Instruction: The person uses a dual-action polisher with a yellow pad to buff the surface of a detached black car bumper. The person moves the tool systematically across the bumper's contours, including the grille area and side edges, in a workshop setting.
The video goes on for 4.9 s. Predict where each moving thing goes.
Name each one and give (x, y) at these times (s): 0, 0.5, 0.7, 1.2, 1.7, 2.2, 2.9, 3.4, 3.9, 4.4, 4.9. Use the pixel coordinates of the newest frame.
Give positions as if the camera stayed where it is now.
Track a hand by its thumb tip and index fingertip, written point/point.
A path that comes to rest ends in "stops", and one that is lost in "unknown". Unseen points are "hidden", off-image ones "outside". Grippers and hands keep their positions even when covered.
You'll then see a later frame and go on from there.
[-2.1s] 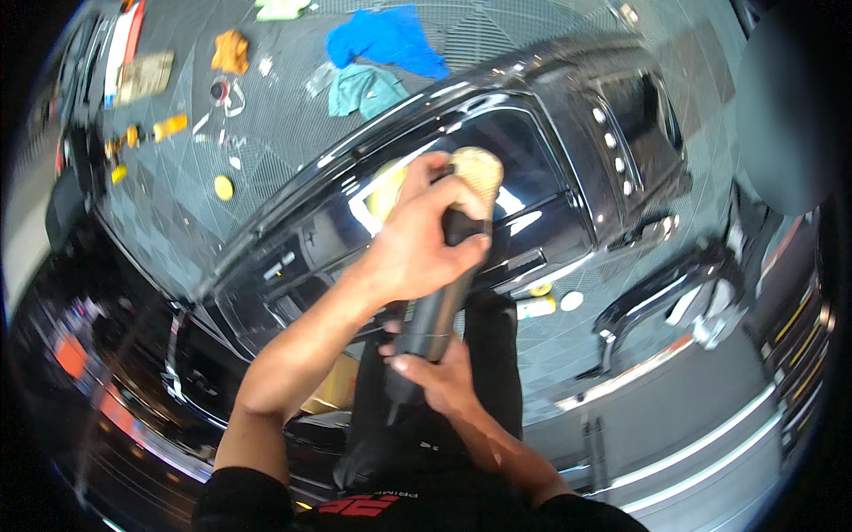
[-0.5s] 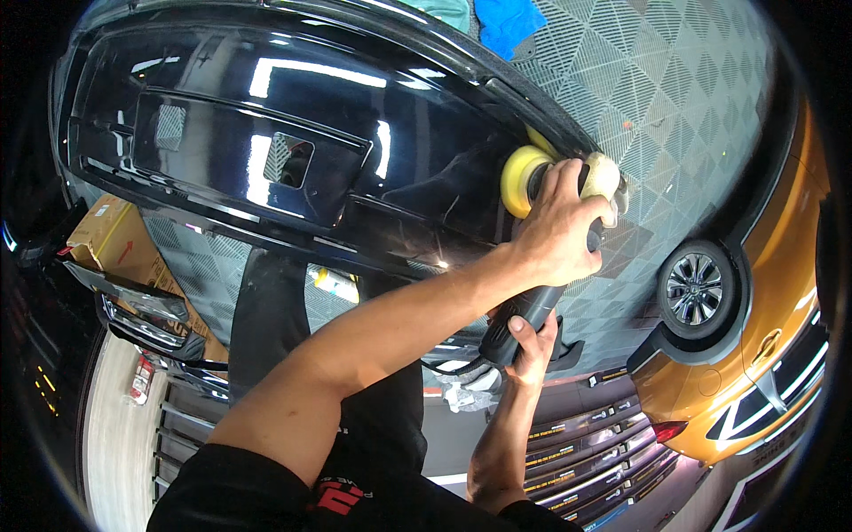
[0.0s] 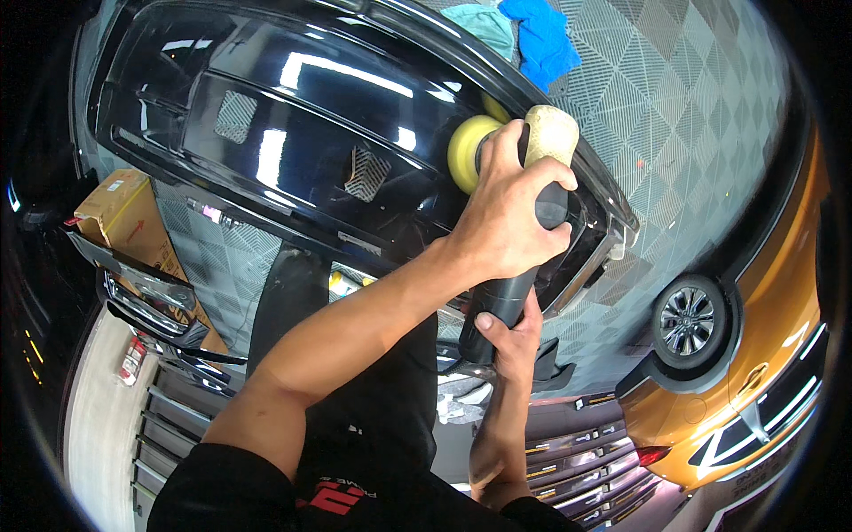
black polisher with yellow pad: (522, 226) (448, 164) (392, 131) (223, 66) (232, 61) (145, 53) (256, 87) (294, 96) (147, 48) (125, 43) (125, 45)
left hand: (558, 226)/(569, 182) (486, 159)/(475, 99) (428, 113)/(404, 53) (241, 28)/(220, 0) (256, 22)/outside (158, 23)/(153, 6) (279, 66)/(277, 15) (344, 66)/(341, 14) (161, 16)/outside (133, 12)/outside (132, 15)/(128, 1)
right hand: (474, 314)/(499, 268) (409, 282)/(447, 221) (364, 260)/(409, 192) (197, 172)/(256, 94) (200, 156)/(260, 89) (119, 135)/(181, 70) (200, 203)/(280, 151) (229, 200)/(299, 155) (108, 134)/(174, 80) (93, 116)/(149, 66) (92, 120)/(150, 68)

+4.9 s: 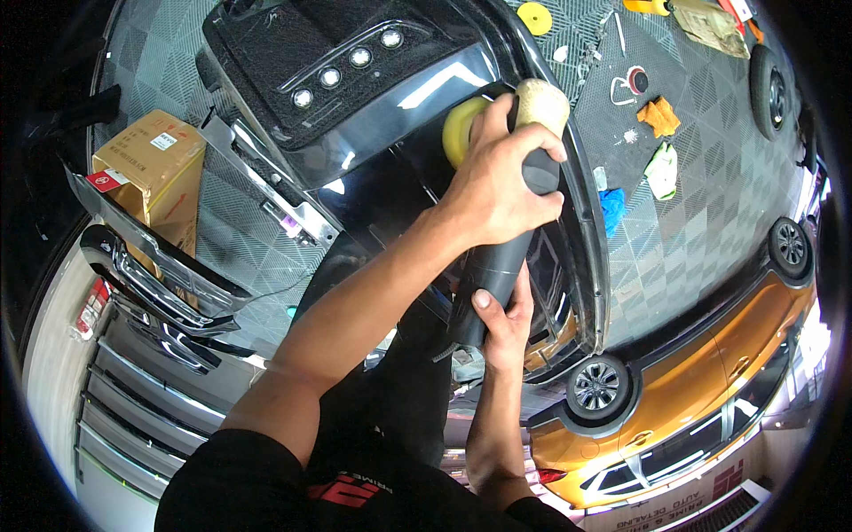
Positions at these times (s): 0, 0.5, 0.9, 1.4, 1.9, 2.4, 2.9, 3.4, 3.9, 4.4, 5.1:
black polisher with yellow pad: (513, 206) (512, 215) (478, 238) (459, 227) (493, 266) (436, 250) (419, 277) (353, 270) (340, 274) (424, 235) (388, 251)
left hand: (553, 201)/(556, 157) (547, 213)/(555, 171) (511, 241)/(516, 198) (490, 225)/(491, 178) (525, 269)/(534, 229) (456, 271)/(458, 228) (441, 305)/(429, 251) (378, 289)/(329, 233) (364, 283)/(282, 231) (448, 250)/(399, 164) (414, 265)/(381, 208)
right hand: (474, 292)/(502, 239) (454, 296)/(495, 247) (432, 331)/(477, 275) (415, 323)/(464, 258) (441, 344)/(486, 295) (395, 347)/(441, 286) (402, 362)/(443, 305) (374, 359)/(402, 295) (378, 359)/(399, 290) (410, 334)/(453, 266) (392, 342)/(428, 273)

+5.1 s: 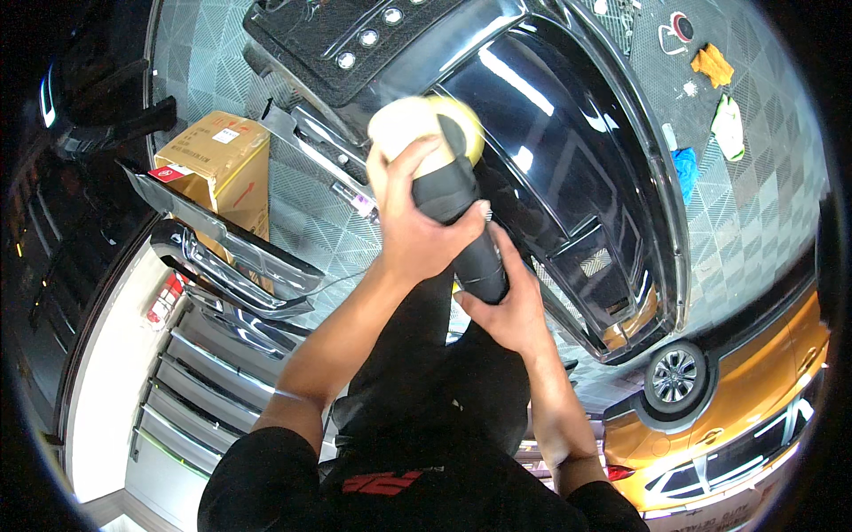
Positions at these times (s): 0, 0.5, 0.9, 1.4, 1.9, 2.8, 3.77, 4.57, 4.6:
black polisher with yellow pad: (446, 193) (541, 260) (438, 232) (510, 277) (467, 217) (563, 240) (549, 209) (521, 145) (520, 148)
left hand: (474, 205)/(429, 138) (550, 305)/(582, 273) (464, 274)/(458, 215) (515, 324)/(553, 297) (486, 248)/(494, 171) (572, 275)/(608, 227) (571, 238)/(595, 185) (556, 147)/(527, 78) (548, 147)/(519, 78)
right hand: (456, 297)/(493, 221) (462, 325)/(490, 294) (427, 307)/(458, 266) (440, 326)/(465, 301) (439, 311)/(473, 263) (494, 298)/(531, 269) (488, 292)/(525, 258) (521, 280)/(549, 199) (514, 278)/(544, 197)

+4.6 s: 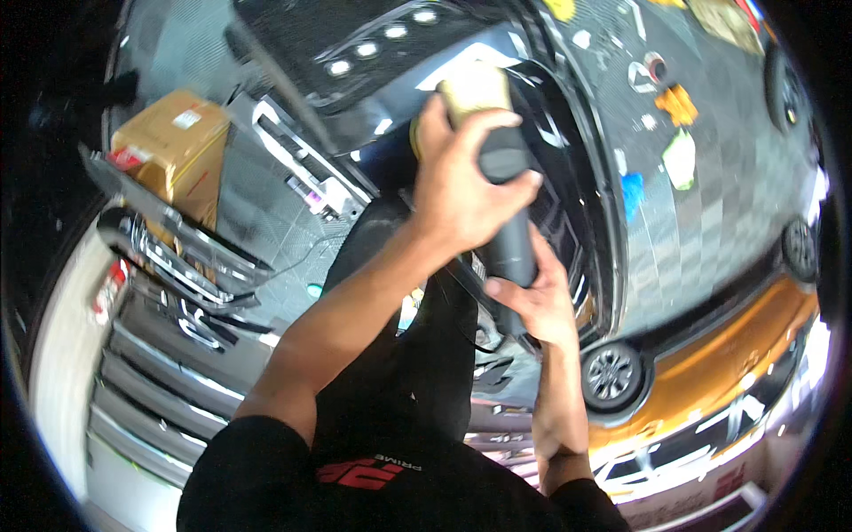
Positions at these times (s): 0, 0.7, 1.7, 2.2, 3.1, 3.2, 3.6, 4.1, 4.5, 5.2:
black polisher with yellow pad: (495, 176) (491, 278) (530, 271) (555, 336) (499, 307) (511, 322) (553, 346) (566, 329) (565, 347) (563, 346)
left hand: (520, 178)/(508, 118) (500, 309)/(524, 269) (533, 296)/(570, 254) (551, 357)/(584, 348) (494, 333)/(531, 306) (508, 344)/(541, 325) (552, 360)/(579, 352) (565, 344)/(592, 335) (563, 358)/(590, 344) (560, 354)/(585, 342)
right hand: (481, 287)/(508, 216) (447, 343)/(480, 304) (475, 324)/(502, 290) (505, 355)/(516, 344) (454, 351)/(477, 324) (467, 358)/(487, 334) (513, 364)/(522, 350) (524, 352)/(536, 338) (530, 374)/(543, 355) (532, 382)/(540, 354)

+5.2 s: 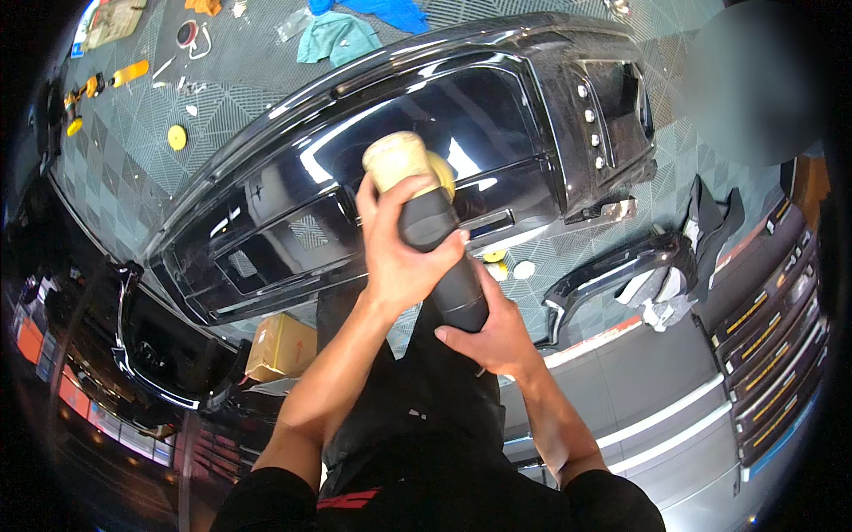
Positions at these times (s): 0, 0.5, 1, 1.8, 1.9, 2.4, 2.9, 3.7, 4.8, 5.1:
black polisher with yellow pad: (429, 226) (372, 222) (465, 192) (424, 210) (440, 205) (506, 141) (489, 137) (484, 140) (492, 128) (509, 130)
left hand: (454, 237)/(422, 179) (398, 235)/(379, 176) (485, 204)/(488, 141) (451, 213)/(427, 149) (464, 212)/(444, 150) (526, 140)/(514, 80) (512, 142)/(509, 76) (513, 150)/(502, 64) (511, 180)/(540, 158) (520, 188)/(550, 165)
right hand: (437, 335)/(466, 258) (375, 326)/(403, 254) (435, 306)/(478, 236) (423, 329)/(456, 248) (436, 325)/(467, 246) (481, 252)/(519, 184) (447, 251)/(498, 187) (434, 255)/(489, 184) (397, 220)/(413, 190) (408, 218)/(426, 195)

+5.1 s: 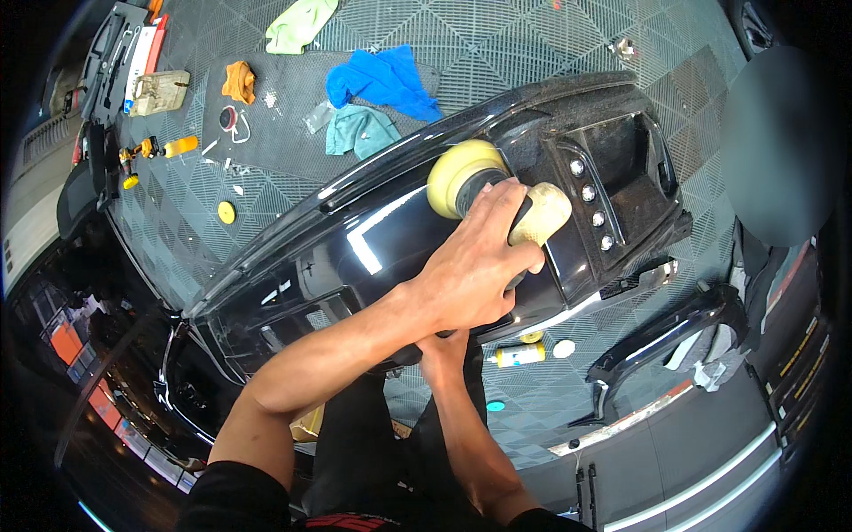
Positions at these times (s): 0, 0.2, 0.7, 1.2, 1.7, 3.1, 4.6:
black polisher with yellow pad: (495, 226) (488, 233) (497, 258) (524, 237) (519, 234) (503, 261) (494, 248)
left hand: (504, 288)/(529, 263) (505, 298)/(526, 269) (520, 286)/(521, 246) (565, 234)/(549, 184) (532, 249)/(523, 213) (505, 282)/(441, 187) (502, 261)/(406, 173)
right hand: (402, 318)/(425, 293) (402, 329)/(432, 299) (444, 360)/(485, 322) (499, 360)/(544, 312) (476, 364)/(536, 326) (492, 376)/(547, 327) (496, 369)/(549, 307)

